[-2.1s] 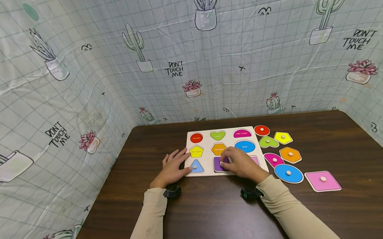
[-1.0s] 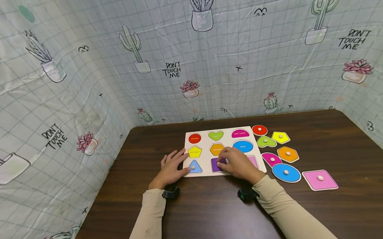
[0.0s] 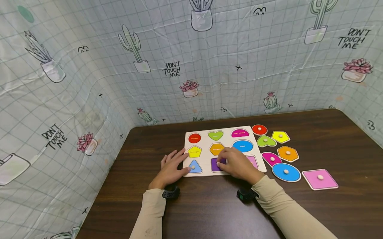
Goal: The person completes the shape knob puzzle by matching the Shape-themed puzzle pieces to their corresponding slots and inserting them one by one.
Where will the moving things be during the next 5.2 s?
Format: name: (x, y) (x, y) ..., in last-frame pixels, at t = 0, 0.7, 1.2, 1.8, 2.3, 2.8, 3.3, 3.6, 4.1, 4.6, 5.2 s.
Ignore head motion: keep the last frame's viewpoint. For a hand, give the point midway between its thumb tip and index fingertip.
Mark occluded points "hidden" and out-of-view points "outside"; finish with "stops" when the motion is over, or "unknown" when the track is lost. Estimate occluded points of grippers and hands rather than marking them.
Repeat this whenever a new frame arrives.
right hand: (218, 164) (218, 163) (225, 157) (248, 150) (278, 149) (292, 154) (305, 159) (308, 161) (314, 170) stops

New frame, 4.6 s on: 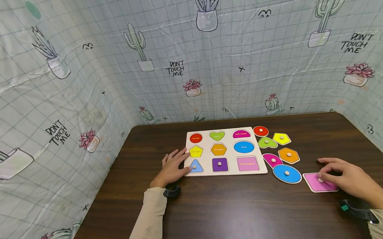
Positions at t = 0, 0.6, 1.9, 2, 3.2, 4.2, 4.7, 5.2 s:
pink rectangle puzzle piece: (320, 182) (320, 180) (320, 176) (320, 176) (320, 173) (321, 172) (321, 169) (320, 167)
right hand: (315, 174) (315, 174) (314, 173) (314, 173) (315, 171) (316, 169) (316, 165) (315, 162)

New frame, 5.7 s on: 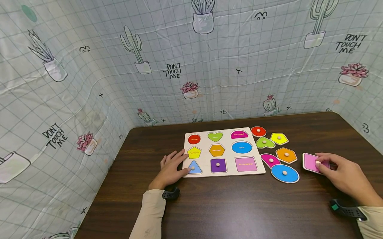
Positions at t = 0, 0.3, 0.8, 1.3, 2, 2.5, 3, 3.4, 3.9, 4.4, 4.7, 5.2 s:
pink rectangle puzzle piece: (317, 164) (316, 164) (314, 163) (308, 162) (289, 156) (276, 150) (264, 150) (258, 151) (250, 155) (247, 159) stops
right hand: (313, 161) (312, 160) (311, 160) (305, 160) (288, 153) (276, 147) (263, 148) (257, 149) (250, 154) (247, 157) (246, 160) (246, 161)

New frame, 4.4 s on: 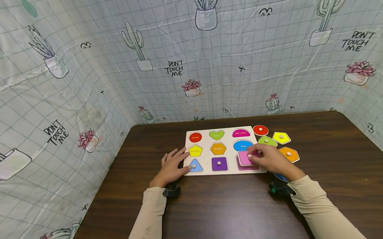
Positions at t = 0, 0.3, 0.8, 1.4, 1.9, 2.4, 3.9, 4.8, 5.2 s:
right hand: (249, 157) (248, 159) (248, 160) (247, 160) (247, 161) (246, 161) (264, 151) (278, 155) (284, 160)

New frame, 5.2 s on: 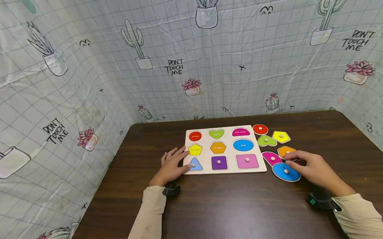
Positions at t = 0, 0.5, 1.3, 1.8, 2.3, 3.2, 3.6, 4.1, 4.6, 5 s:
blue oval puzzle piece: (286, 172) (286, 173) (287, 174) (287, 174) (287, 173) (286, 170) (286, 169) (286, 169) (285, 166) (279, 158)
right hand: (284, 159) (284, 166) (283, 172) (284, 172) (284, 171) (283, 168) (284, 168) (284, 167) (281, 163) (276, 156)

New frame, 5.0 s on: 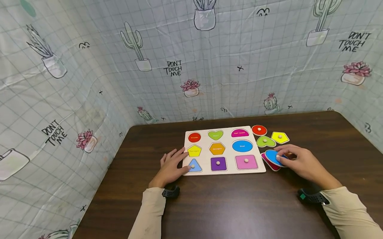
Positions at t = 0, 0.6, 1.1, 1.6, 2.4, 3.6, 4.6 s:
blue oval puzzle piece: (277, 158) (267, 148) (261, 145) (256, 143) (245, 138) (242, 144) (242, 144)
right hand: (275, 156) (266, 147) (260, 144) (256, 141) (245, 136) (243, 143) (242, 143)

